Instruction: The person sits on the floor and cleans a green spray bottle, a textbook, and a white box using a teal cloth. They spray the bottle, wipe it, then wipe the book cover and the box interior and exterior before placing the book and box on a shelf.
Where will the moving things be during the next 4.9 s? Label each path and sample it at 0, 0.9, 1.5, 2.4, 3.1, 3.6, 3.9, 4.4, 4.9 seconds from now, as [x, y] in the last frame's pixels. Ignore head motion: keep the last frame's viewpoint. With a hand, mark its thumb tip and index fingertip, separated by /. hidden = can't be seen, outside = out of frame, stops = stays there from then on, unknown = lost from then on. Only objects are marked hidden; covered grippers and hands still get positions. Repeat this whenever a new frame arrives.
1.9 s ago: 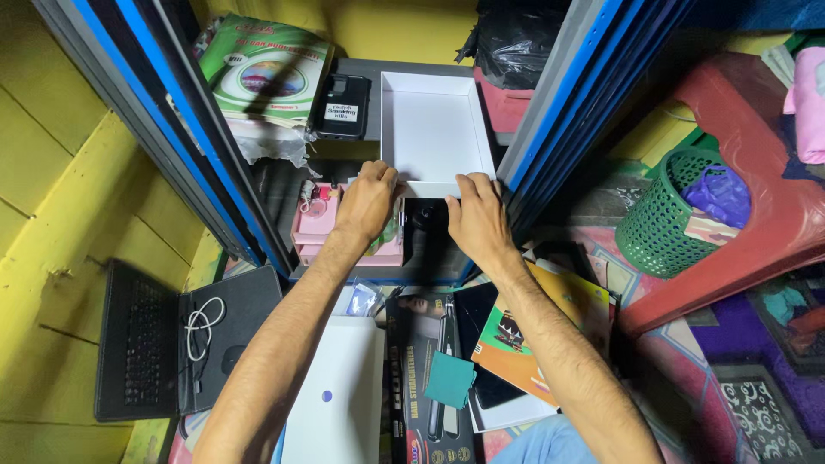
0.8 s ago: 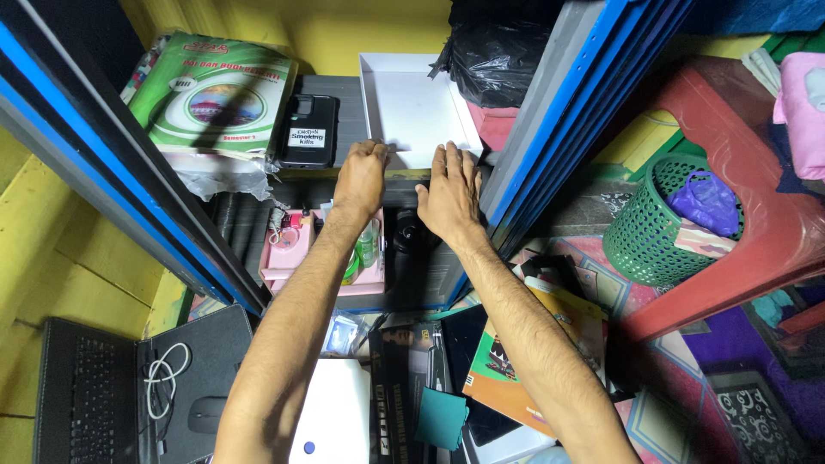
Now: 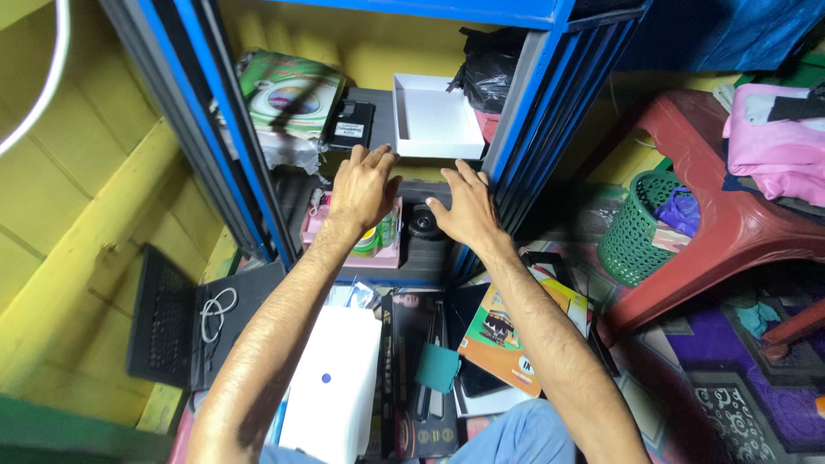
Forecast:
white cardboard insert with hole: [329, 379] [329, 379] [329, 373] [365, 319] [342, 345] [396, 366] [403, 367] [404, 373] [410, 378]
teal cloth: [438, 367] [438, 367] [438, 367] hidden [435, 364] [436, 330] [407, 372] [414, 320] [375, 326]
left hand: [395, 179]/[392, 157] [306, 331]/[297, 325] [292, 383]/[281, 377] [316, 360]/[318, 345] [300, 393]/[296, 369] [358, 402]/[349, 377] [362, 406]/[357, 383] stops
right hand: [432, 206]/[446, 172] [361, 352]/[370, 336] [365, 384]/[371, 389] [415, 331]/[418, 338] [435, 374]/[442, 357] [441, 346]/[441, 324] [389, 412]/[392, 376] [403, 341]/[404, 316] [367, 357]/[364, 332]

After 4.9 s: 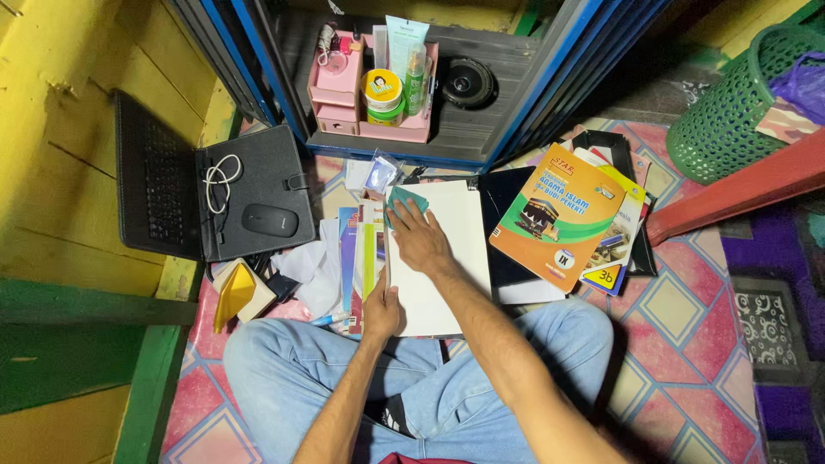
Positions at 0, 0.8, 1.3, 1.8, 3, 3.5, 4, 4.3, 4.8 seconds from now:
white cardboard insert with hole: [437, 258] [429, 255] [430, 253] [430, 251] [444, 262] [445, 265] [414, 212] [426, 188] [443, 224]
teal cloth: [405, 204] [452, 278] [460, 208] [419, 299] [439, 223] [468, 221] [505, 243] [486, 248] [505, 279]
left hand: [394, 288]/[387, 264] [386, 283]/[382, 264] [388, 282]/[383, 262] [381, 271]/[390, 254] [398, 287]/[398, 265] [401, 288]/[400, 263] [353, 248]/[348, 213] [380, 283]/[392, 235] [460, 313]/[484, 274]
right hand: [396, 236]/[392, 210] [413, 322]/[444, 278] [431, 239]/[453, 208] [393, 350]/[408, 303] [419, 252]/[432, 225] [468, 234]/[464, 222] [524, 228]/[510, 223] [497, 235]/[486, 227] [521, 232]/[482, 223]

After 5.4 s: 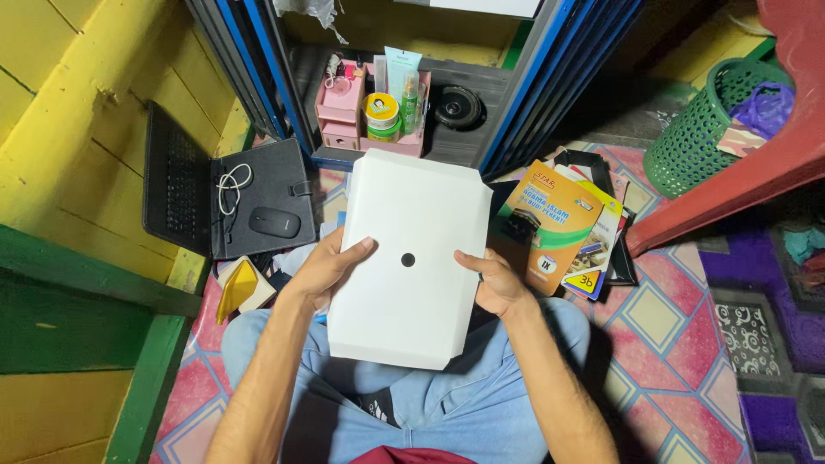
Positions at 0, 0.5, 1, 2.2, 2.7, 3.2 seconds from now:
white cardboard insert with hole: [409, 259] [412, 259] [425, 270] stops
teal cloth: [493, 241] [502, 230] [394, 278] [406, 297] [430, 220] [415, 221]
left hand: [374, 241]/[381, 229] [374, 256]/[374, 236] [391, 269]/[385, 254] stops
right hand: [459, 254]/[445, 242] [513, 219]/[512, 213] [401, 283]/[392, 260] [413, 313]/[410, 279] [440, 230]/[435, 208] [417, 234]/[416, 210]

